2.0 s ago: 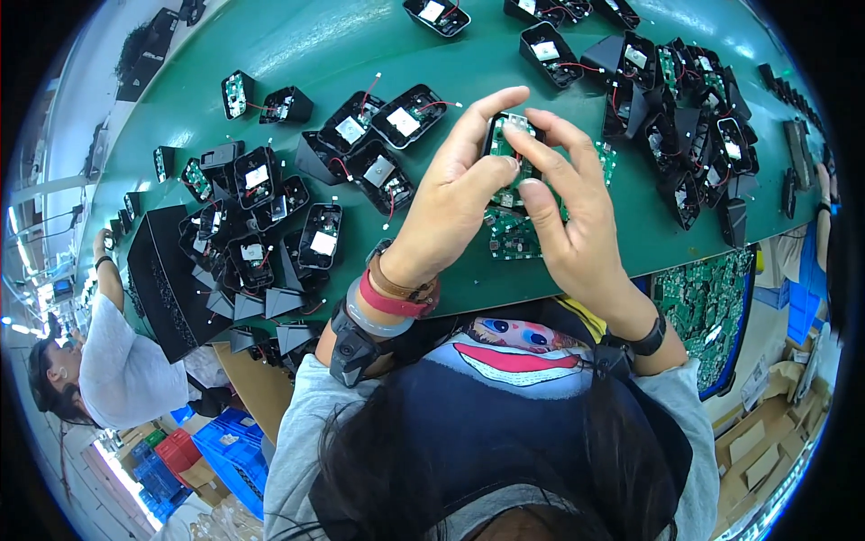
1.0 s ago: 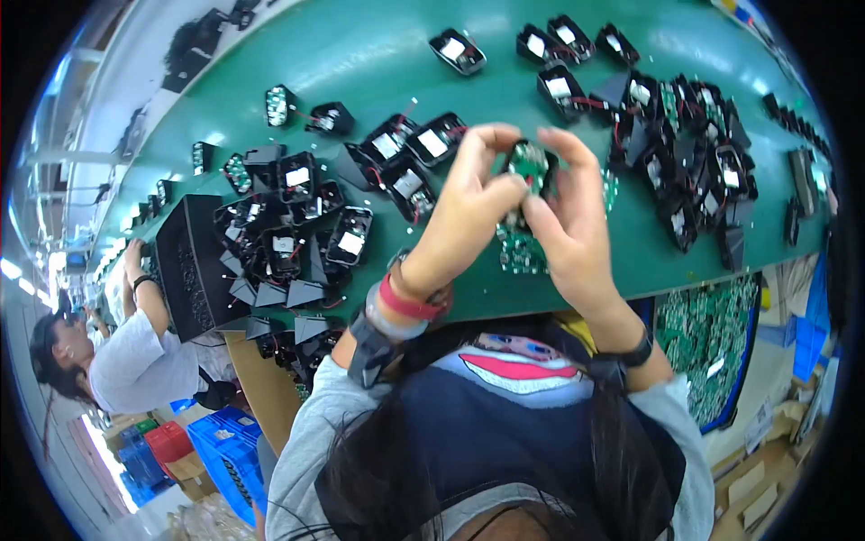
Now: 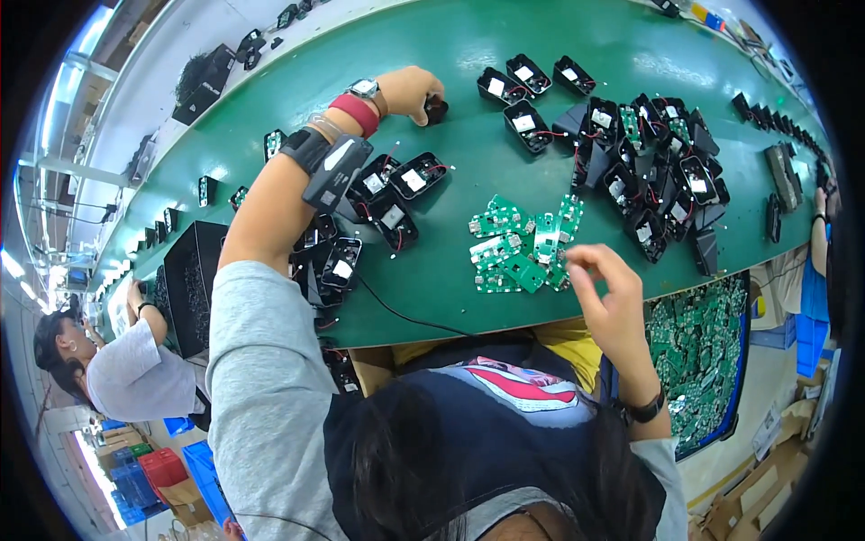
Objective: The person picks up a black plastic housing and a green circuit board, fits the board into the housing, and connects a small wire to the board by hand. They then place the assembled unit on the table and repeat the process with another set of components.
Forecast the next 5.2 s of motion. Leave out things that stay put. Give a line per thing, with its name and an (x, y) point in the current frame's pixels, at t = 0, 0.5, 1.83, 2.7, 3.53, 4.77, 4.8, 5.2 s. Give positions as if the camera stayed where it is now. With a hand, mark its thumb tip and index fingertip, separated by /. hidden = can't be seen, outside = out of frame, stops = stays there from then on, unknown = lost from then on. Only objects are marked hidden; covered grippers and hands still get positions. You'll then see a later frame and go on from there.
black plastic housing: (432, 108) (403, 202) (307, 273) (432, 237) (453, 234) (453, 218) (453, 218) (440, 208)
green circuit board: (569, 218) (569, 218) (576, 217) (452, 216) (487, 224) (466, 203) (467, 203) (482, 194)
left hand: (418, 120)/(438, 101) (415, 175)/(411, 113) (373, 198)/(408, 183) (465, 203)/(491, 202) (468, 196)/(514, 198) (495, 251)/(483, 159) (495, 251)/(479, 158) (511, 252)/(432, 140)
right hand: (579, 268)/(577, 257) (590, 250)/(587, 234) (603, 221)/(603, 208) (498, 199)/(496, 184) (521, 207)/(508, 196) (510, 217)/(505, 205) (512, 212)/(508, 201) (517, 214)/(518, 203)

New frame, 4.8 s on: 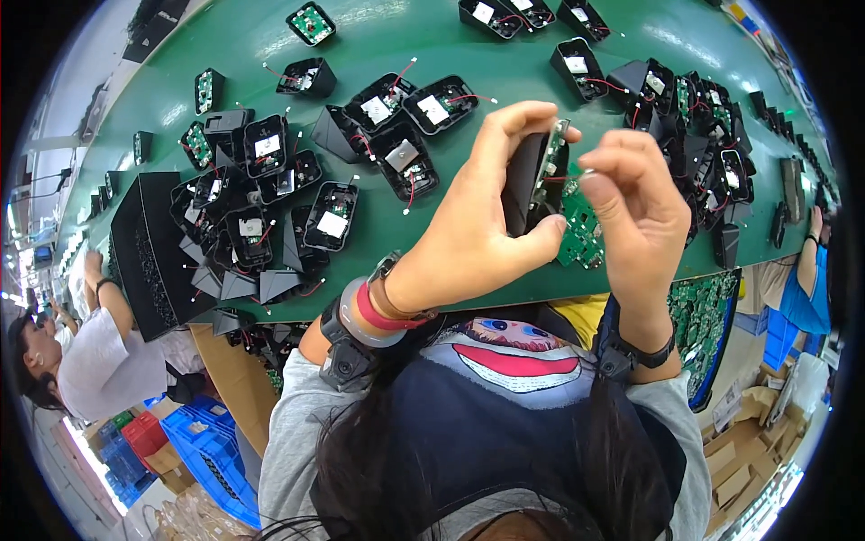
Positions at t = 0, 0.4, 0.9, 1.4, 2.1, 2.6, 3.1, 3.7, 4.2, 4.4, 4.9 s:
black plastic housing: (528, 183) (518, 168) (547, 182) (544, 188) (540, 190) (533, 182) (529, 189) (532, 187) (518, 177) (527, 177) (519, 162)
green circuit board: (550, 165) (565, 154) (598, 187) (587, 186) (557, 191) (558, 183) (556, 187) (546, 186) (543, 176) (557, 175) (562, 171)
left hand: (556, 225)/(548, 101) (569, 226)/(497, 63) (584, 266)/(500, 63) (581, 265)/(556, 102) (534, 151)/(559, 112) (576, 207)/(570, 131) (568, 239)/(567, 129) (549, 218)/(565, 128) (554, 223)/(557, 119) (570, 230)/(561, 109) (560, 218)/(533, 96)
right hand: (579, 178)/(578, 164) (584, 181)/(586, 167) (619, 193)/(614, 177) (612, 167)/(593, 152) (587, 158)/(577, 144) (582, 165)/(570, 143) (576, 188)/(580, 171) (574, 198)/(575, 180) (569, 183)/(575, 166) (578, 193)/(579, 175) (572, 180)/(574, 123)

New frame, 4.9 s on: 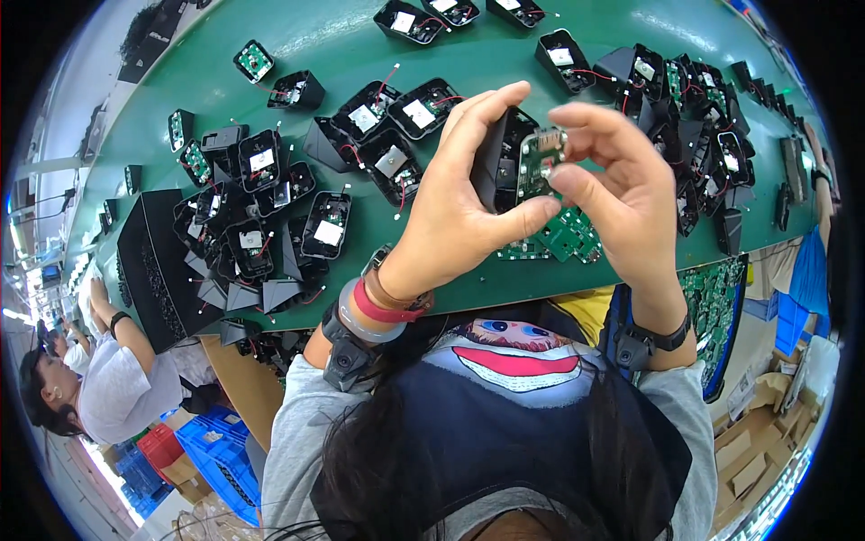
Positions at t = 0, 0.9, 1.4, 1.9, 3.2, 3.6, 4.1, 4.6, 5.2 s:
black plastic housing: (506, 160) (513, 170) (502, 163) (415, 102) (264, 50) stops
green circuit board: (541, 166) (529, 171) (507, 161) hidden (263, 49) stops
black plastic housing: (408, 23) (408, 23) (408, 23) (408, 23) outside (273, 13) (428, 110) (447, 124) (479, 150)
green circuit board: hidden hidden hidden hidden hidden hidden hidden (542, 146) (495, 126)
black plastic housing: (450, 8) (450, 8) (450, 8) (450, 8) outside outside stops
black plastic housing: (515, 9) (515, 9) (515, 9) (515, 9) (576, 4) (644, 27) (609, 4) stops
left hand: (551, 213)/(515, 92) (550, 239)/(528, 84) (499, 179)/(504, 81) (403, 123)/(389, 37) outside (236, 21)/outside (439, 96)/(412, 40) (433, 86)/(467, 66) (486, 129)/(504, 113)
right hand: (557, 175)/(557, 116) (538, 155)/(536, 144) (506, 186)/(504, 130) (578, 228)/(564, 174) (542, 19)/outside (602, 4)/outside (597, 179)/(589, 147) (571, 156)/(566, 136) (517, 130)/(523, 121)

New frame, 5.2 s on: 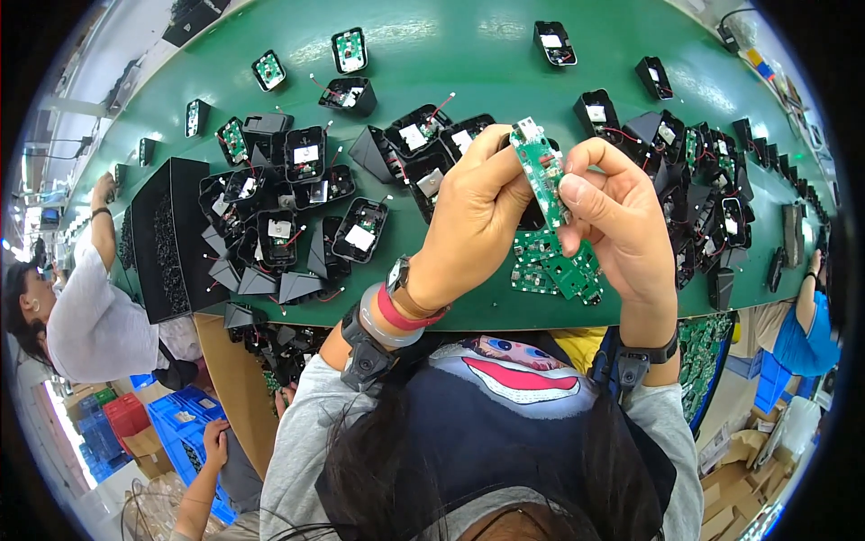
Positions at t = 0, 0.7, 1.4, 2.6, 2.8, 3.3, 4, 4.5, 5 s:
black plastic housing: (524, 189) (543, 187) (541, 202) (537, 195) (537, 195) (541, 201) (541, 203) (534, 199) (542, 203)
green circuit board: (542, 172) (550, 194) stops
left hand: (533, 172)/(550, 161) (565, 237)/(552, 110) (564, 249)/(561, 149) (558, 239)/(544, 140) (562, 239)/(546, 140) (558, 237)/(555, 142) (561, 244)/(553, 149) (560, 243)/(550, 139) (558, 240)/(556, 144)
right hand: (563, 180)/(567, 172) (573, 197)/(570, 181) (575, 200)/(573, 185) (580, 192)/(560, 146) (580, 196)/(575, 139) (581, 197)/(561, 131) (584, 199)/(573, 149) (583, 197)/(575, 128) (590, 195)/(581, 142)

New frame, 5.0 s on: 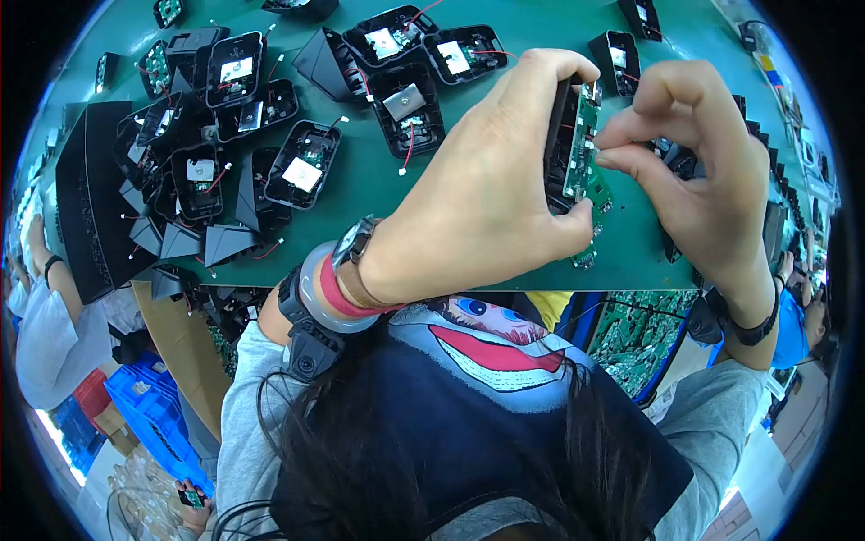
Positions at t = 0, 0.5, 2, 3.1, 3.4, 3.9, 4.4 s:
black plastic housing: (562, 146) (605, 144) (764, 193) (745, 163) (755, 189) (690, 179) (679, 166)
green circuit board: (584, 142) (615, 143) (827, 269) (764, 168) (774, 197) (704, 182) (691, 165)
left hand: (573, 195)/(597, 75) (579, 204)/(597, 71) (591, 193)/(577, 48) (585, 147)/(591, 63) (588, 155)/(591, 68) (580, 151)/(584, 85) (563, 138)/(567, 76)
right hand: (623, 149)/(635, 82) (626, 159)/(640, 105) (630, 147)/(633, 116) (592, 106)/(579, 62) (592, 115)/(578, 71) (568, 114)/(558, 81) (548, 141)/(571, 85)

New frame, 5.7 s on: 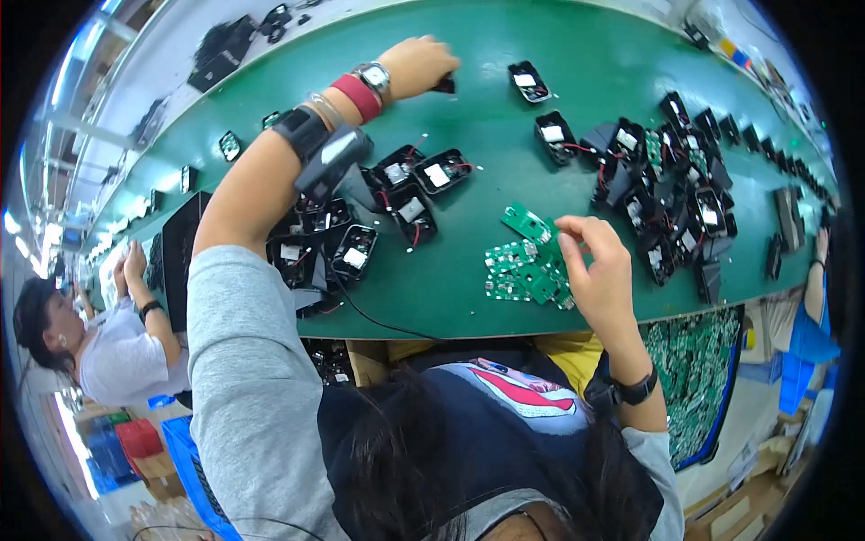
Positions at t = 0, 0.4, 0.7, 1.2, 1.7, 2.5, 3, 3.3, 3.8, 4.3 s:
black plastic housing: (441, 80) (445, 130) (451, 203) (489, 230) (489, 233) (478, 255) (492, 258) (504, 231) (503, 231) (490, 212)
green circuit board: (527, 225) (532, 194) (598, 186) (497, 190) (494, 203) (509, 221) (508, 252) (507, 211) stops
left hand: (429, 82)/(447, 74) (496, 127)/(514, 110) (472, 193)/(479, 151) (506, 203)/(513, 179) (506, 213)/(519, 213) (500, 206)/(522, 232) (504, 211)/(544, 228) (508, 219)/(520, 171) (514, 237)/(521, 166) (520, 255)/(516, 175)
right hand: (560, 240)/(560, 224) (546, 207)/(547, 190) (602, 197)/(595, 179) (528, 167)/(511, 156) (520, 171)/(507, 160) (521, 181)/(510, 176) (537, 214)/(522, 210) (539, 197)/(521, 184) (521, 211)/(514, 203) (527, 221)/(518, 207)

